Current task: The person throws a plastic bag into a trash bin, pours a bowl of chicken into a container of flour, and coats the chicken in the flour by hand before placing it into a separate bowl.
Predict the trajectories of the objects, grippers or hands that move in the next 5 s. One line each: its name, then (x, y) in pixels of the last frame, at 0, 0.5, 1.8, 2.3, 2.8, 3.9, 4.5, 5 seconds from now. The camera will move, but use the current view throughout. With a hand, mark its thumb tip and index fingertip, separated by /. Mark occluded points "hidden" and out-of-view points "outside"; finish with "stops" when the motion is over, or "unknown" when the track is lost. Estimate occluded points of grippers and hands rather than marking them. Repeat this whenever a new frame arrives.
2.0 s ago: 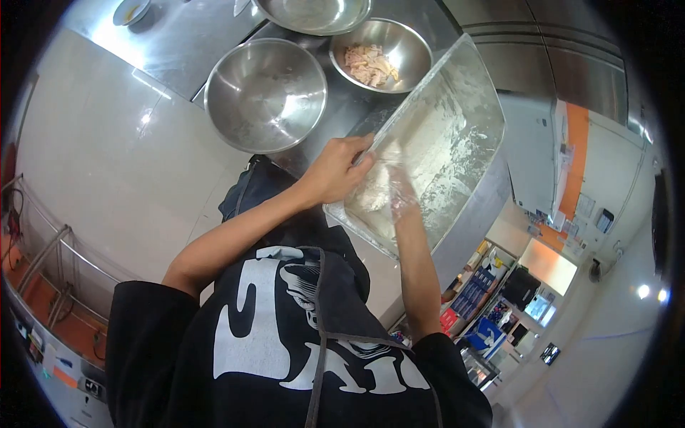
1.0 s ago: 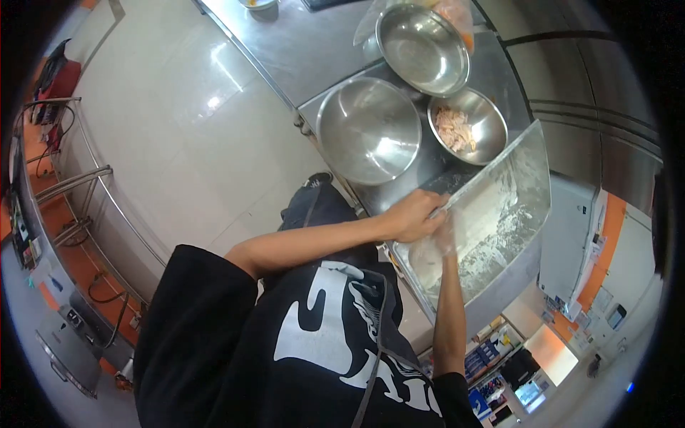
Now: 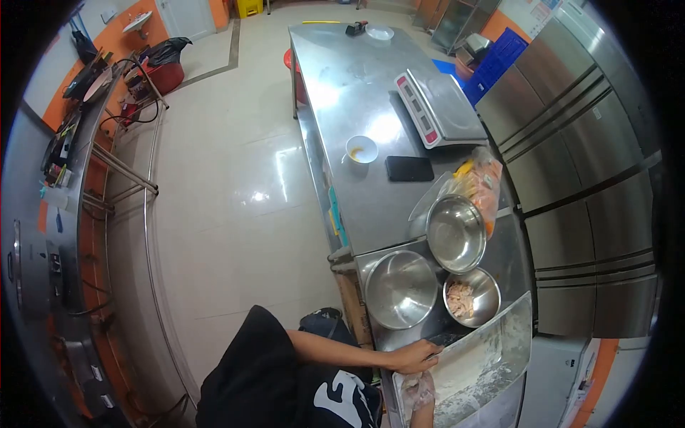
flour-coated chicken piece: hidden (459, 368) hidden hidden (407, 385) hidden (399, 381) (460, 382)
right hand: (416, 375)/(414, 366) (451, 377)/(456, 366) (405, 375)/(411, 369) (424, 349)/(431, 341) (406, 380)/(406, 379) (423, 394)/(421, 394) (413, 363)/(419, 350) (455, 388)/(465, 380)

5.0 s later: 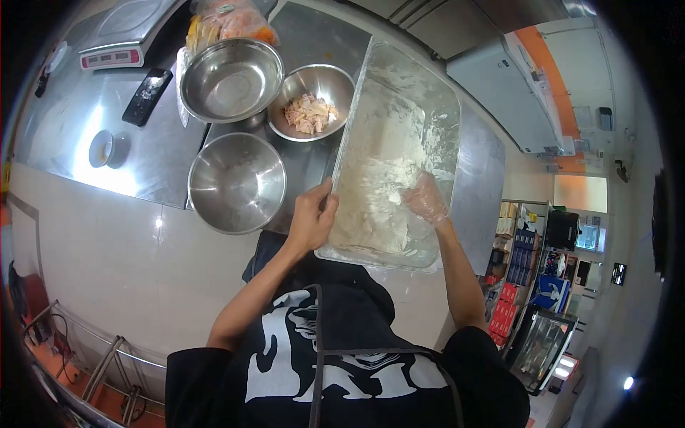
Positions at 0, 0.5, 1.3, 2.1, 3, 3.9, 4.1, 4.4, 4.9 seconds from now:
flour-coated chicken piece: (402, 177) (422, 178) (370, 224) (391, 235) (386, 184) (358, 228) (364, 215) (373, 193) (370, 213)
left hand: (334, 191)/(330, 190) (333, 193)/(330, 180) stops
right hand: (405, 188)/(406, 169) (418, 190)/(420, 165) (366, 193)/(364, 182) (393, 221)/(400, 221) (386, 199)/(386, 175) (339, 201)/(336, 177) (339, 231)/(333, 196) (377, 205)/(367, 183) (350, 239)/(340, 211)

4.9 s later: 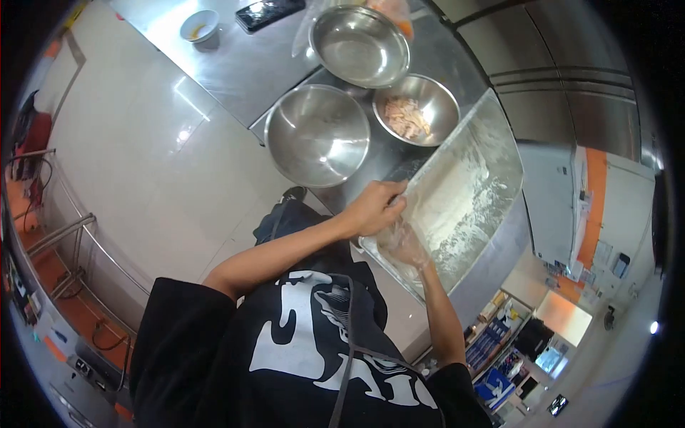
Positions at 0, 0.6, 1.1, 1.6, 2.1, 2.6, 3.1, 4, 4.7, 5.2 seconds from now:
flour-coated chicken piece: (413, 232) (398, 249) (399, 250) (399, 259) (404, 259) (408, 247) (443, 227) (415, 244) (408, 247) (403, 249)
right hand: (380, 244)/(385, 215) (387, 242)/(388, 231) (404, 255)/(406, 248) (387, 225)/(392, 200) (407, 232)/(419, 207) (400, 259)/(416, 237) (439, 229)/(448, 215) (464, 211)/(465, 197) (405, 218)/(404, 206) (412, 248)/(408, 234)

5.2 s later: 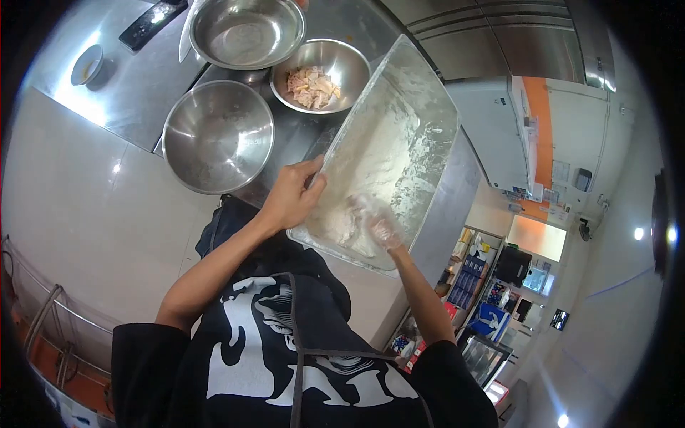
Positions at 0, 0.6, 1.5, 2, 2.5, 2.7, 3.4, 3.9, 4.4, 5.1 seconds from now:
flour-coated chicken piece: (345, 223) (358, 205) (387, 167) (367, 169) (350, 171) (363, 153) (339, 216) (313, 215) (363, 161) (321, 211)
right hand: (354, 219)/(347, 206) (323, 177)/(316, 168) (379, 179)/(378, 142) (312, 199)/(308, 184) (350, 184)/(344, 163) (355, 154)/(353, 133) (338, 195)/(338, 169) (316, 193)/(310, 184) (363, 180)/(365, 159) (321, 167)/(329, 140)

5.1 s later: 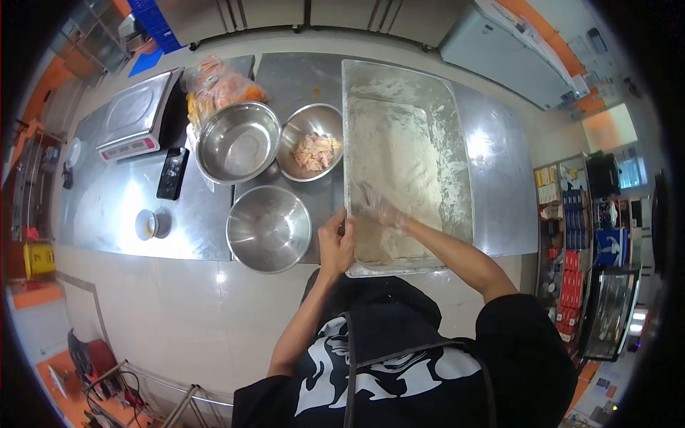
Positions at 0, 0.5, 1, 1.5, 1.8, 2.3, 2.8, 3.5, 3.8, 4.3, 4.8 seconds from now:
flour-coated chicken piece: (375, 242) (379, 243) (384, 246) (384, 188) (390, 180) (392, 236) (388, 235) (396, 241) (397, 244) (381, 191) (405, 182)
right hand: (355, 209)/(349, 185) (369, 213)/(358, 199) (377, 226)/(372, 224) (384, 198)/(376, 177) (402, 191)/(390, 177) (368, 180)/(360, 164) (371, 196)/(361, 180) (404, 222)/(391, 211) (380, 220)/(379, 218) (387, 201)/(377, 184) (410, 196)/(402, 184)

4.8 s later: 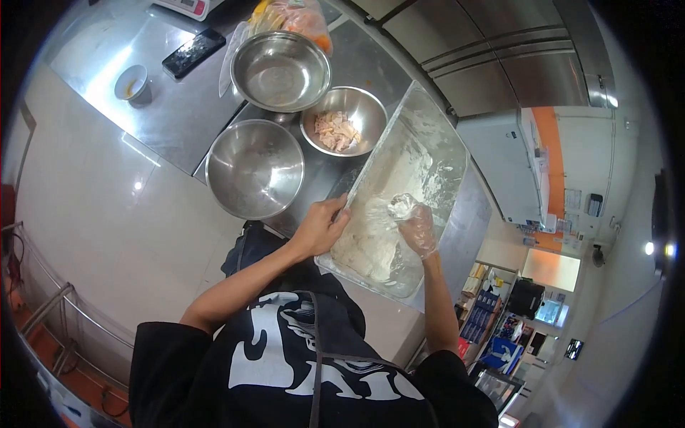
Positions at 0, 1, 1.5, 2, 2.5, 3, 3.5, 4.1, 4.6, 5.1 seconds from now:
flour-coated chicken piece: (401, 208) (355, 251) (356, 250) (356, 254) (363, 211) (384, 208) (386, 222) (388, 248) (393, 251) (370, 244)
left hand: (347, 209)/(348, 193) (347, 210)/(347, 195) (349, 208)/(348, 199) (349, 208)/(350, 198) (320, 197)/(318, 173) (178, 110)/(166, 105) (189, 108)/(175, 106) stops
right hand: (397, 221)/(397, 207) (350, 214)/(347, 206) (352, 210)/(355, 192) (363, 233)/(356, 229) (358, 223)/(358, 202) (388, 211)/(386, 207) (388, 232)/(394, 217) (383, 246)/(385, 240) (388, 248)/(391, 246) (373, 245)/(376, 243)

